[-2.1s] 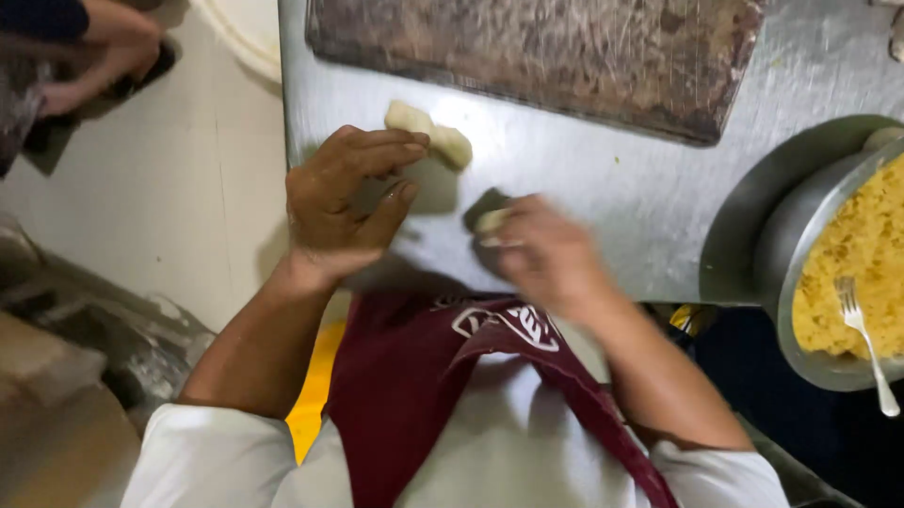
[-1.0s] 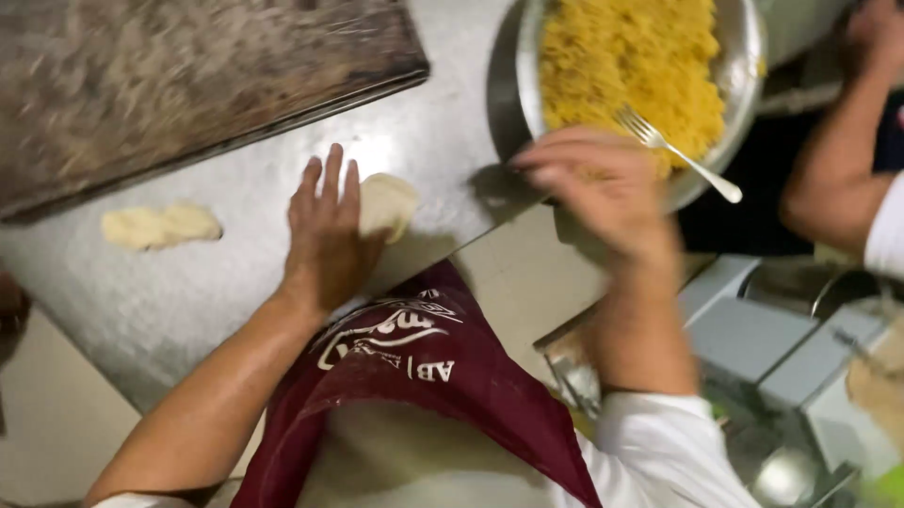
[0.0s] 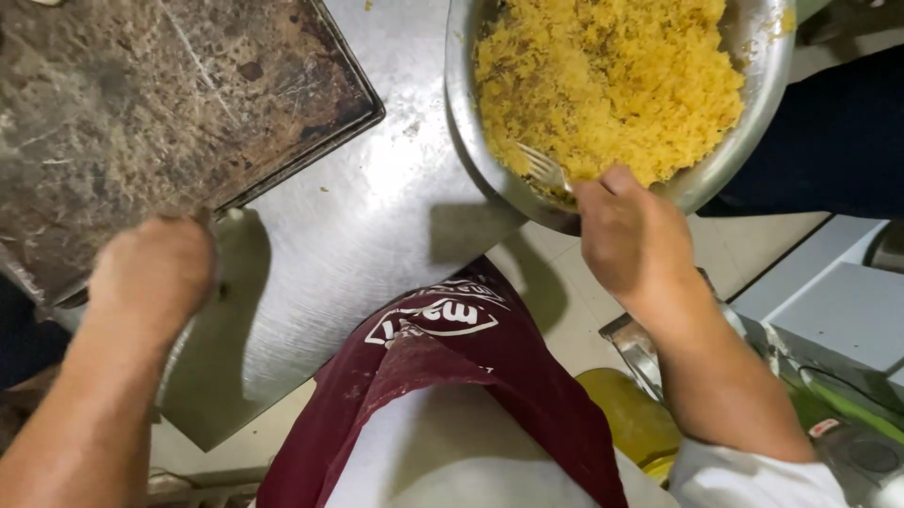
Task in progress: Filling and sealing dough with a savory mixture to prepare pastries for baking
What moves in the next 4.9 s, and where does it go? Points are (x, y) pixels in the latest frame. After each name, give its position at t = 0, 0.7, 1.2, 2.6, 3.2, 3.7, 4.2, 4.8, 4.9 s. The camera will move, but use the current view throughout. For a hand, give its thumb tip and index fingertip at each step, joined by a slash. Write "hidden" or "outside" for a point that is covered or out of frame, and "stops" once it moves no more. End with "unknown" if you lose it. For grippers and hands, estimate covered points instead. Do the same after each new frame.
dough piece: (447, 218) (579, 128) (514, 171) (382, 262) (389, 255) outside hidden hidden hidden
dough piece: (196, 287) (196, 287) (196, 287) (196, 287) (196, 287) (196, 287) (300, 270) (342, 263) (349, 253)
metal fork: (565, 183) (621, 149) (620, 164) stops
left hand: (204, 257)/(193, 246) (548, 154)/(559, 125) (493, 200)/(507, 154) (389, 241)/(369, 204) (98, 354)/(63, 339) outside (136, 327)/(115, 303) (402, 302)/(384, 261) (403, 311)/(381, 266)
right hand: (591, 202)/(584, 221) (658, 173)/(645, 162) (635, 177)/(624, 157) (404, 233)/(380, 182) (391, 259)/(393, 243) outside (264, 290)/(245, 275) (315, 235)/(291, 212) (317, 233)/(297, 210)

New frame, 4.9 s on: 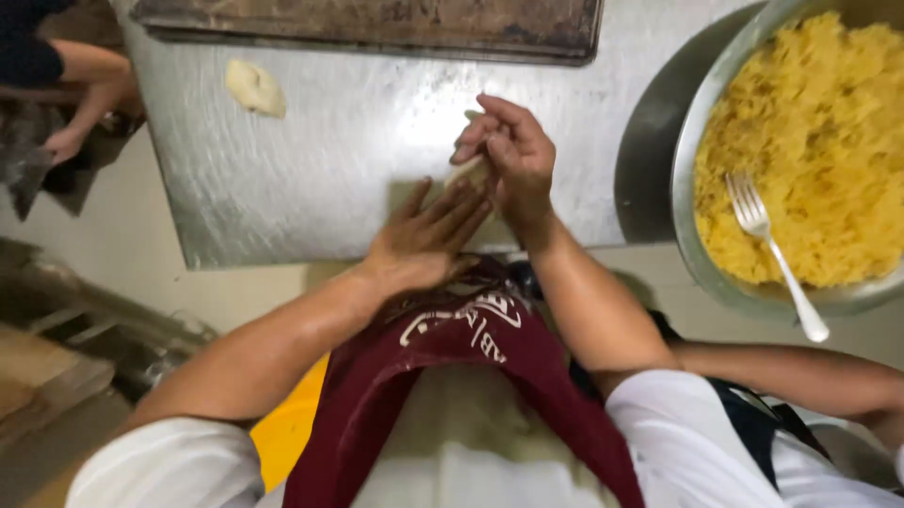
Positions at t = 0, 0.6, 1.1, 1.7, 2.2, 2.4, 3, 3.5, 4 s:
dough piece: (469, 174) (497, 197) (430, 179) (517, 102) (807, 133) (796, 121) (573, 85) (484, 183) (480, 191)
metal fork: (774, 251) (762, 249) (746, 278) (758, 271) (797, 204) (824, 217) (788, 237) stops
left hand: (475, 258)/(488, 204) (482, 218)/(477, 196) (427, 183)/(441, 174) (522, 94)/(531, 83) (836, 102)/(802, 114) (817, 79)/(795, 94) (571, 120)/(573, 60) (496, 191)/(496, 172) (474, 197)/(489, 125)
right hand: (485, 134)/(477, 101) (777, 269)/(780, 260) (771, 312)/(747, 303) (767, 283)/(772, 275) (844, 249)/(847, 239) (871, 278)/(874, 268) (570, 148)/(587, 99) (501, 186)/(491, 179) (499, 188)/(518, 126)

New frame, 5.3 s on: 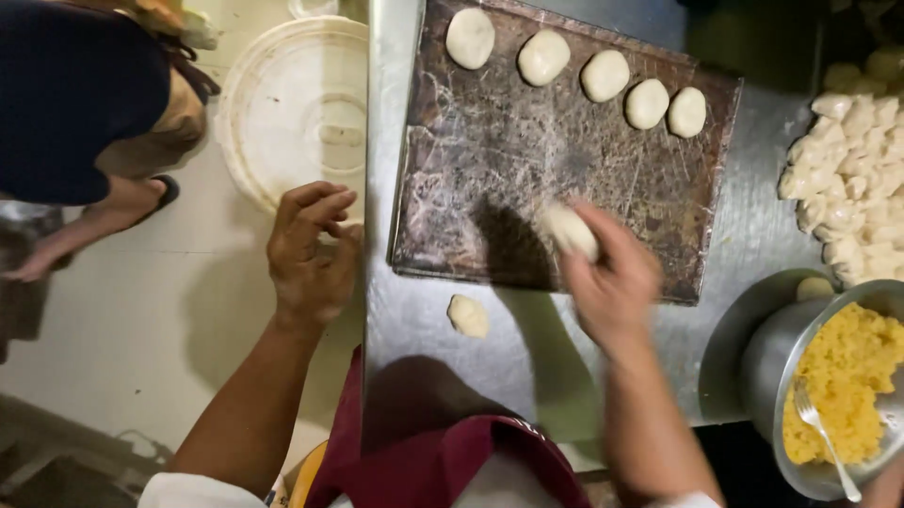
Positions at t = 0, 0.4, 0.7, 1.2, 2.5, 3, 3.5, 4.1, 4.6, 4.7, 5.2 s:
dough piece: (686, 111) (684, 104) (706, 109) hidden hidden hidden hidden (850, 237) (850, 237) (850, 237) hidden
dough piece: (568, 230) (475, 101) (481, 115) hidden hidden (473, 137) stops
dough piece: (468, 315) (468, 315) (468, 315) (458, 304) (604, 372) (604, 373) (638, 346) (789, 399) (841, 422) (837, 418) (770, 419)
metal fork: (823, 436) (823, 436) (823, 436) (823, 436) (819, 428) (791, 396) (750, 402) (776, 441) (790, 421) (797, 442) (811, 447)
left hand: (355, 221)/(349, 197) (346, 165)/(359, 150) (486, 132)/(458, 110) unknown
right hand: (554, 247)/(572, 214) (696, 116)/(700, 89) (708, 106)/(723, 100) (459, 336)/(447, 306) (866, 468)/(859, 464) (837, 439)/(840, 438) (812, 452)/(803, 465) (838, 485)/(839, 481) (862, 495)/(858, 485) (865, 506)/(863, 498) (802, 436)/(801, 419)

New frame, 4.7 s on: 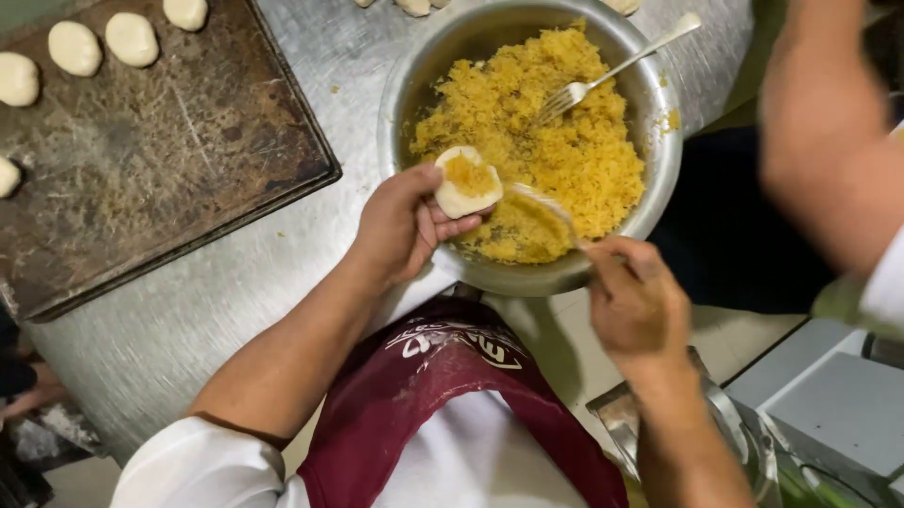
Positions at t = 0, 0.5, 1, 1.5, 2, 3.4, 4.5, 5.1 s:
dough piece: (466, 182) (344, 232) (325, 261) (338, 249) (314, 260) (51, 132) stops
left hand: (443, 172)/(463, 169) (328, 240)/(337, 218) (312, 269)/(299, 254) (340, 262)/(333, 249) (270, 267)/(243, 238) (70, 231)/(67, 215) outside outside
right hand: (591, 255)/(581, 247) (353, 235)/(355, 217) (332, 266)/(322, 257) (347, 260)/(339, 243) (285, 226)/(278, 212) (328, 127)/(322, 114) outside outside

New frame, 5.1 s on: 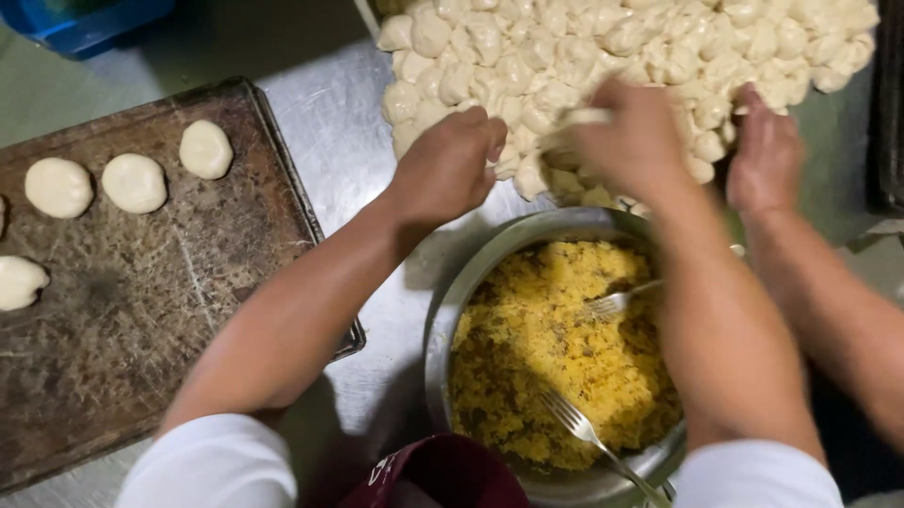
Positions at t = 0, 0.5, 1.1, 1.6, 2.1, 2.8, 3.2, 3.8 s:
dough lump: hidden hidden hidden (484, 140) (229, 486) (147, 472) stops
dough lump: (582, 127) (806, 298) outside outside outside outside outside outside
left hand: (466, 163)/(476, 161) (456, 195)/(469, 151) (95, 342)/(111, 332) (476, 180)/(488, 171) outside/(220, 499) outside outside outside/(286, 504)
right hand: (591, 144)/(594, 111) (802, 321)/(792, 306) (776, 397)/(763, 368) outside outside outside/(269, 504) (256, 496)/(240, 473) outside

